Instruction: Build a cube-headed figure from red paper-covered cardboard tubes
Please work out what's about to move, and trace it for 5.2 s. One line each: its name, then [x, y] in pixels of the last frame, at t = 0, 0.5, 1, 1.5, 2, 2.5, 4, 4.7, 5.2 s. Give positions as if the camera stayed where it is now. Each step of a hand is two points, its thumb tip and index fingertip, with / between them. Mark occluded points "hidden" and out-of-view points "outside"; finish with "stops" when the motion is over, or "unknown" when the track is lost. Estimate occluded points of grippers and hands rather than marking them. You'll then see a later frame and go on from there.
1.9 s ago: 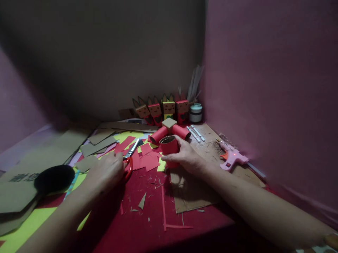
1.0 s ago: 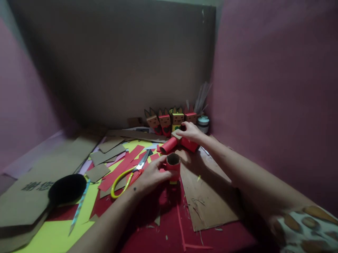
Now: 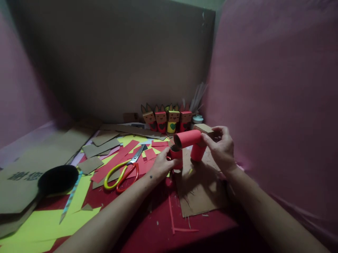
left hand: [181, 161]/[179, 154] [185, 160]/[181, 153] [184, 161]/[182, 153] [185, 161]/[181, 154] [185, 160]/[180, 152] [180, 164]/[181, 150] [187, 164]/[182, 154] [187, 156]/[182, 147] [186, 160]/[181, 150]
right hand: [202, 134]/[211, 131] [200, 141]/[212, 139] [199, 142]/[210, 138] [199, 144]/[207, 136] [198, 145]/[206, 136] [200, 144]/[208, 136] [199, 146]/[205, 135] stops

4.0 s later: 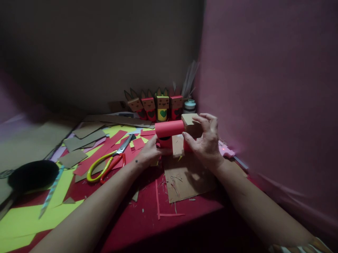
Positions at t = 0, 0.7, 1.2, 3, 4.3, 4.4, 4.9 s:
short red paper-covered tube: [165, 144] [166, 145] [167, 144] [167, 144] [154, 141] stops
cardboard cube with two red tubes attached: [182, 128] [183, 128] [183, 128] [185, 128] [177, 115] [177, 113] [166, 112]
left hand: [174, 152]/[169, 142] [173, 144]/[170, 135] [173, 148]/[169, 138] [173, 149]/[168, 135] unknown
right hand: [186, 133]/[192, 120] [187, 134]/[190, 122] [187, 133]/[190, 121] [198, 132]/[207, 117] [178, 121]/[184, 109] [177, 117]/[183, 107] [164, 113]/[168, 104]

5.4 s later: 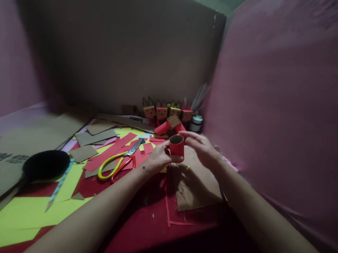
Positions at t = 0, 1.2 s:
short red paper-covered tube: [176, 148] [281, 213]
pink hot glue gun: [227, 161] [234, 145]
left hand: [184, 159]/[182, 148] [224, 153]/[221, 145]
right hand: [183, 137]/[178, 133] [265, 220]/[264, 193]

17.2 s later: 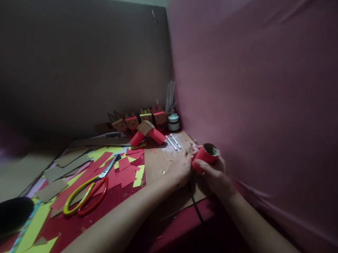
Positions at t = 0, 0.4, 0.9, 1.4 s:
short red paper-covered tube: [206, 158] [193, 159] [138, 163] [134, 170]
pink hot glue gun: [195, 150] [205, 154] [205, 154] hidden
left hand: [197, 160]/[198, 157] [184, 169]/[180, 152] [149, 173]/[149, 162] [140, 177]/[141, 169]
right hand: [196, 159]/[197, 151] [180, 171]/[185, 155] [154, 169]/[146, 148] [138, 131]/[143, 129]

